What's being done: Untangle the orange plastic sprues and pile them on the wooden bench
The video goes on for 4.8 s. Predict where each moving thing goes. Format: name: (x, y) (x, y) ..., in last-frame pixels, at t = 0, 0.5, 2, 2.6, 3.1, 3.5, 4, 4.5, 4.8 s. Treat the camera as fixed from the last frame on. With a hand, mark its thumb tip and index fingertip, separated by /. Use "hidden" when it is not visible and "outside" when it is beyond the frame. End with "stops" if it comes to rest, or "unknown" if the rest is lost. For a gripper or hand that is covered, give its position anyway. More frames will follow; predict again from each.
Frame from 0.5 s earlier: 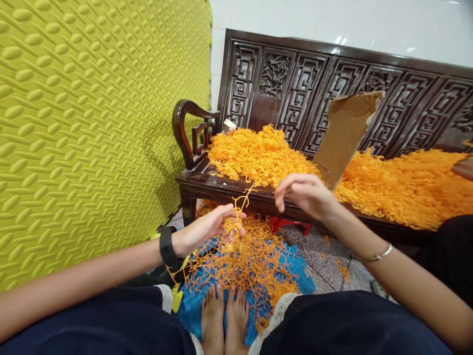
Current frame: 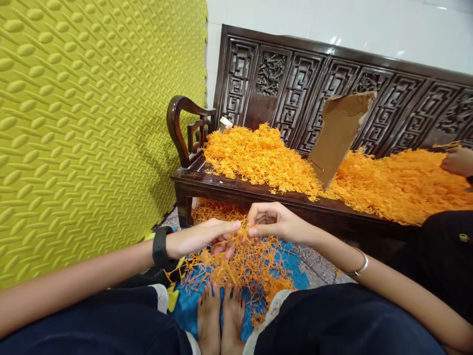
orange branched plastic sprue: (231, 243) (201, 245) (230, 238) (230, 236) (219, 277) (217, 245) (236, 232) (228, 213) (229, 216)
left hand: (243, 222)/(237, 250) (226, 218)/(211, 231) (238, 243)/(243, 245) (240, 239)/(220, 243) (240, 259)/(222, 271) (231, 243)/(212, 254) (236, 241)/(228, 244) (238, 216)/(238, 219) (238, 215)/(242, 214)
right hand: (249, 237)/(252, 232) (292, 249)/(291, 247) (240, 250)/(226, 234) (244, 230)/(240, 228) (277, 261)/(282, 272) (279, 194)/(268, 188) (257, 240)/(250, 243) (255, 225)/(246, 211) (243, 242)/(238, 227)

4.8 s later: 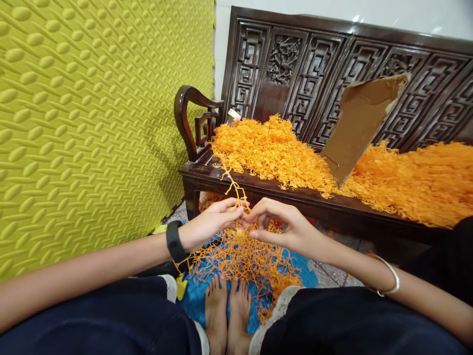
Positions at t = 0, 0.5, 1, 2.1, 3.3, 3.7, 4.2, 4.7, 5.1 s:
orange branched plastic sprue: (238, 211) (239, 219) (234, 221) (207, 228) (233, 212) (237, 225) (252, 221) (244, 228) (187, 201)
left hand: (247, 210)/(252, 209) (254, 213)/(255, 221) (254, 238)/(242, 239) (218, 234)/(201, 244) (241, 212)/(245, 211) (255, 233)/(256, 199) (262, 227)/(258, 221) (221, 169)/(254, 184) (225, 183)/(234, 204)
right hand: (253, 238)/(247, 223) (246, 252)/(242, 243) (264, 225)/(269, 223) (300, 238)/(301, 241) (265, 237)/(255, 225) (250, 217)/(243, 203) (257, 205)/(256, 208) (268, 253)/(250, 238) (274, 230)/(250, 222)

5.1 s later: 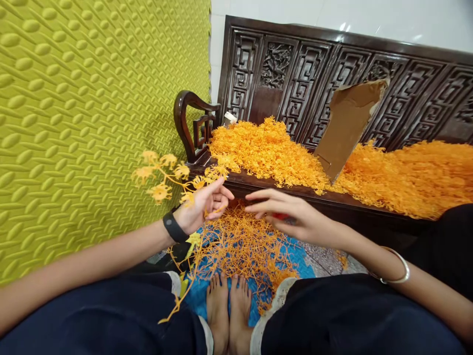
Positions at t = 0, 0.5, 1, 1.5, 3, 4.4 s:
orange branched plastic sprue: (189, 197) (230, 236) (217, 207) (219, 215) (221, 215) (214, 238)
left hand: (224, 180)/(233, 199) (250, 232)/(243, 240) (232, 212)/(221, 243) (236, 223)/(223, 255) (238, 223)/(217, 248) (237, 241)/(213, 259)
right hand: (270, 221)/(248, 213) (269, 204)/(261, 187) (271, 211)/(274, 210) (260, 223)/(249, 214) (266, 216)/(258, 205) (255, 216)/(250, 213)

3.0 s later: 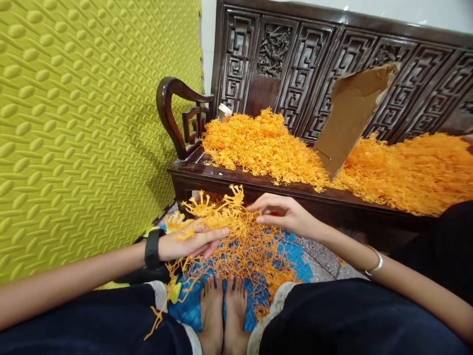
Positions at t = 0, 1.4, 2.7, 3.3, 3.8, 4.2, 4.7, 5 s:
orange branched plastic sprue: (210, 221) (201, 248) (206, 225) (213, 240) (192, 211) (193, 231) (200, 235) (198, 237)
left hand: (228, 231)/(204, 259) (227, 251)/(200, 272) (226, 238)/(195, 262) (237, 257)/(196, 280) (220, 220)/(194, 249) (216, 233)/(190, 260) (216, 239)/(194, 263) (212, 239)/(196, 260)
right hand: (261, 222)/(251, 209) (249, 221)/(243, 217) (254, 228)/(241, 205) (242, 238)/(243, 241) (264, 195)/(267, 194) (257, 225)/(244, 221) (276, 184)/(275, 183) (270, 220)/(273, 216)

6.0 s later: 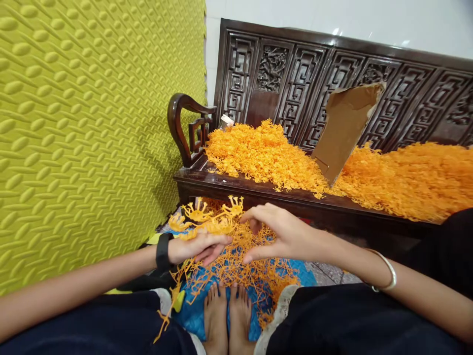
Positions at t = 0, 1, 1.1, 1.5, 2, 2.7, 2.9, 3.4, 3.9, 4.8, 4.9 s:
orange branched plastic sprue: (202, 227) (190, 229) (188, 226) (193, 229) (206, 227) (205, 202) (206, 220) (204, 232) (199, 219) (215, 219) (202, 238)
left hand: (232, 238)/(208, 265) (218, 221)/(196, 255) (216, 220)/(193, 253) (218, 226)/(201, 257) (237, 242)/(206, 269) (237, 211)/(213, 241) (235, 229)/(209, 257) (222, 230)/(205, 253) (223, 223)/(201, 252) (236, 220)/(211, 246) (237, 230)/(210, 257)
right hand: (247, 258)/(242, 227) (280, 191)/(284, 192) (273, 214)/(274, 213) (268, 187)/(261, 180) (247, 225)/(234, 206) (253, 192)/(255, 193) (304, 152)/(309, 157) (289, 135)/(282, 141) (262, 191)/(259, 193) (274, 171)/(279, 173) (297, 154)/(301, 158)

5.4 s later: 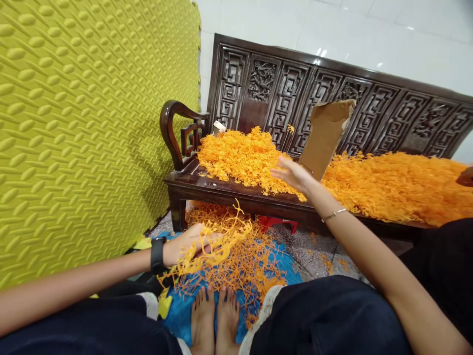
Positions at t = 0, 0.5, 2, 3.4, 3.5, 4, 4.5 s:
orange branched plastic sprue: (210, 248) (203, 238) (195, 224) (209, 243) (209, 237) (203, 229) (207, 227)
left hand: (224, 240)/(204, 255) (224, 233)/(200, 253) (213, 241)/(185, 263) (217, 254)/(185, 270) (218, 252)/(187, 267) (215, 248)/(183, 266) (220, 247)/(190, 267)
right hand: (275, 162)/(270, 163) (253, 202)/(243, 197) (266, 165)/(259, 166) (298, 171)/(297, 174) (278, 202)/(279, 203) (267, 173)/(265, 172) (242, 233)/(225, 218)

